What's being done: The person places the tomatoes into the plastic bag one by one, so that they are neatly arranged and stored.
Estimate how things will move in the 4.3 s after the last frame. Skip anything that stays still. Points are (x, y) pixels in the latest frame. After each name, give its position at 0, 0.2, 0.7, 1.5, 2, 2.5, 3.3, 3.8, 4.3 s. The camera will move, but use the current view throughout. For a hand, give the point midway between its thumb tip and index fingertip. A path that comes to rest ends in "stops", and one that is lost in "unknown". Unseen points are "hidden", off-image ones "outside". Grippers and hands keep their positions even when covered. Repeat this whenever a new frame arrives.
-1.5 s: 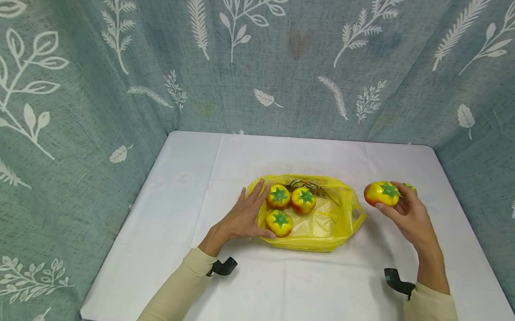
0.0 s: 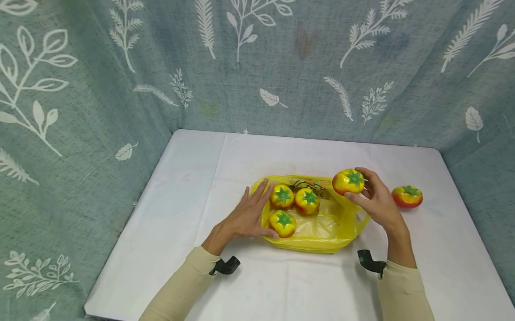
yellow-red artificial tomato: (348, 183) (346, 184) (341, 185) (335, 189) (332, 191) (330, 194) (329, 201) (330, 203) (332, 206)
right hand: (339, 180) (336, 179) (331, 180) (324, 185) (321, 188) (319, 191) (317, 199) (317, 197) (320, 191)

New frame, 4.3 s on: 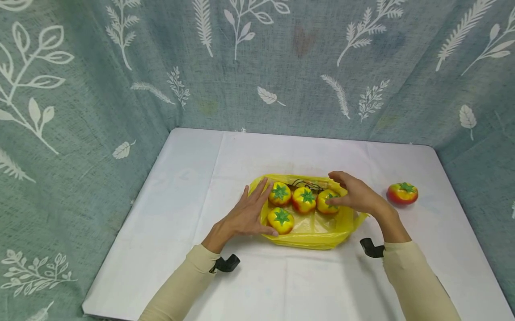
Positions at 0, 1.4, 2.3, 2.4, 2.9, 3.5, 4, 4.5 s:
right hand: (317, 188) (390, 189) (418, 196) (418, 196) (410, 196) (400, 192) stops

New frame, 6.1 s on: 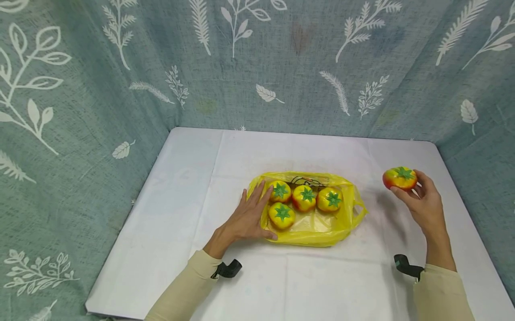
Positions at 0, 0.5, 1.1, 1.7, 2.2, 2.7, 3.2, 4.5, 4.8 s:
yellow-red artificial tomato: (400, 179) (386, 175) (362, 177) (338, 193) (323, 203) (316, 213) (311, 220) (308, 224) (307, 225)
right hand: (394, 178) (380, 174) (355, 178) (330, 192) (314, 204) (307, 212) (303, 219) (300, 223) (299, 223)

